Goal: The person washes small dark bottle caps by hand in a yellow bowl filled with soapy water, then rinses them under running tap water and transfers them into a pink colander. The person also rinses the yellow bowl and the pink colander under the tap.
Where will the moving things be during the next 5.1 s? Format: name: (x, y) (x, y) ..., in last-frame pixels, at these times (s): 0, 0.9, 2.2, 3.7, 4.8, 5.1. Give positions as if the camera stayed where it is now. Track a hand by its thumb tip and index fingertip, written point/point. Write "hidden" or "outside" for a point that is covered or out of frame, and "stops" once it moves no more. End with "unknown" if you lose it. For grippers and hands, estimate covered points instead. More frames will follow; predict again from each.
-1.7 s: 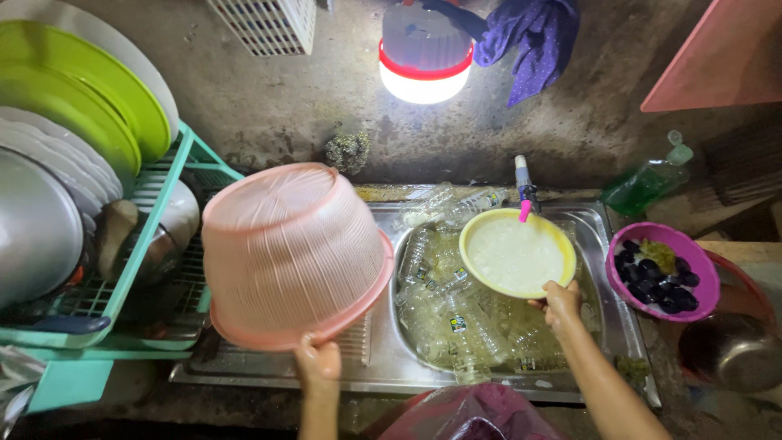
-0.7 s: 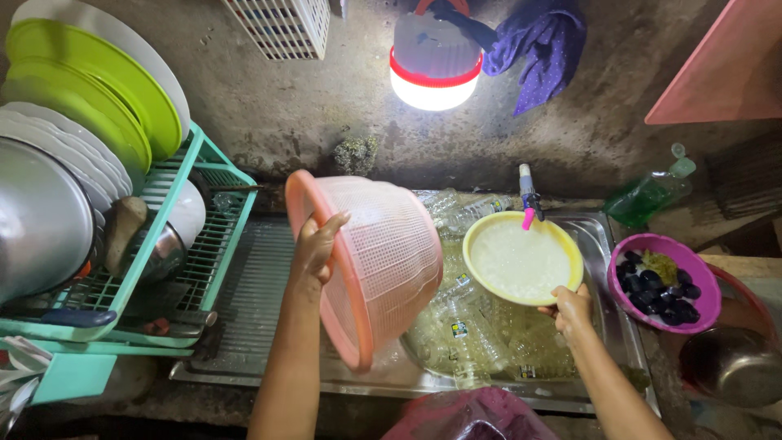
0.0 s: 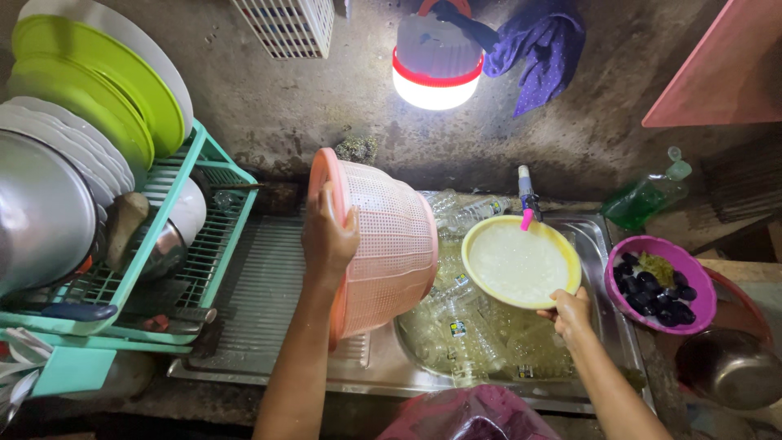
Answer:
pink plastic colander: (373, 251) (364, 236) (319, 271) (366, 269) (326, 274) (322, 277)
yellow plastic bowl: (520, 262) (470, 157) (524, 259) (521, 263) (519, 262) (535, 256)
left hand: (354, 209)/(330, 182) (422, 228)/(412, 195) (351, 267)/(351, 230) (258, 278)/(269, 249) (257, 330)/(244, 314) (278, 309)/(270, 296)
right hand: (552, 289)/(558, 277) (519, 125)/(530, 97) (550, 276)/(576, 275) (464, 288)/(468, 269) (543, 284)/(544, 283) (564, 279)/(565, 275)

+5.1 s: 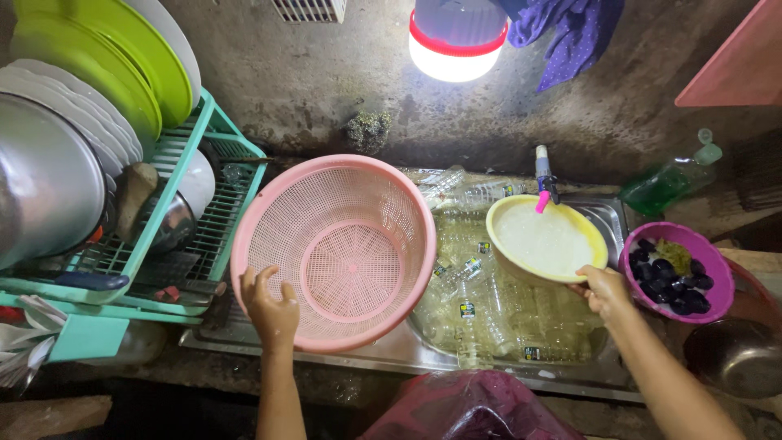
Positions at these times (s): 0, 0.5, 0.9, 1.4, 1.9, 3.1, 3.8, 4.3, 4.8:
pink plastic colander: (334, 252) (334, 252) (334, 252) (334, 252) (334, 252) (292, 297) (358, 313) stops
yellow plastic bowl: (546, 240) (530, 261) (374, 197) (486, 243) (538, 252) (533, 234) stops
gray-green plastic basin: hidden hidden hidden hidden hidden outside outside outside (168, 377)
left hand: (286, 284)/(279, 272) (334, 269)/(331, 259) (374, 216)/(380, 217) (366, 231)/(361, 232) (384, 257)/(379, 252) (247, 348)/(203, 334) (291, 346)/(252, 321) outside outside
right hand: (575, 264)/(576, 260) (584, 278)/(581, 275) (370, 232)/(357, 222) (487, 237)/(469, 223) (578, 264)/(594, 258) (393, 285)/(394, 285) (304, 339)/(274, 302) (143, 437)/(156, 412) (372, 316)/(354, 304)

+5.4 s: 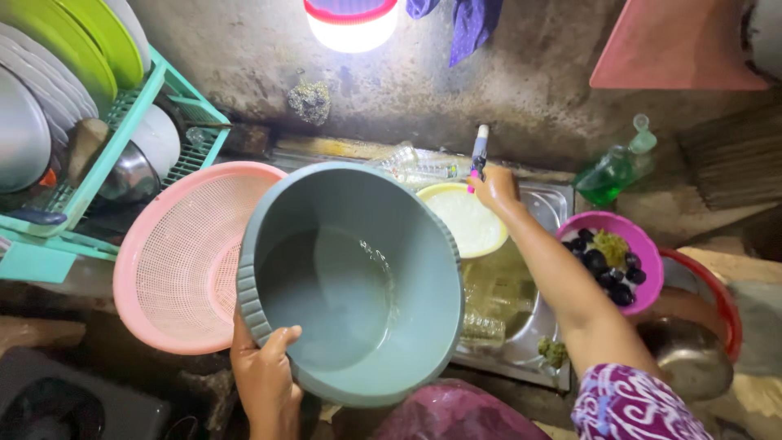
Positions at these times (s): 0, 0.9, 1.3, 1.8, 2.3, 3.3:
gray-green plastic basin: (351, 284) (369, 255) (391, 234) (380, 246) (389, 282) (402, 287)
yellow-green mesh scrubber: (610, 247) (610, 247) (602, 244) (538, 203) (308, 296) (346, 283)
left hand: (294, 332)/(266, 288) (351, 335)/(344, 270) (368, 328)/(399, 297) (322, 318)/(294, 259) (325, 331)/(304, 289) (337, 316)/(317, 274)
right hand: (469, 177)/(482, 175) (573, 257)/(587, 255) (593, 248)/(613, 249) (570, 198)/(563, 178) (403, 233)/(381, 215) (414, 161)/(382, 154)

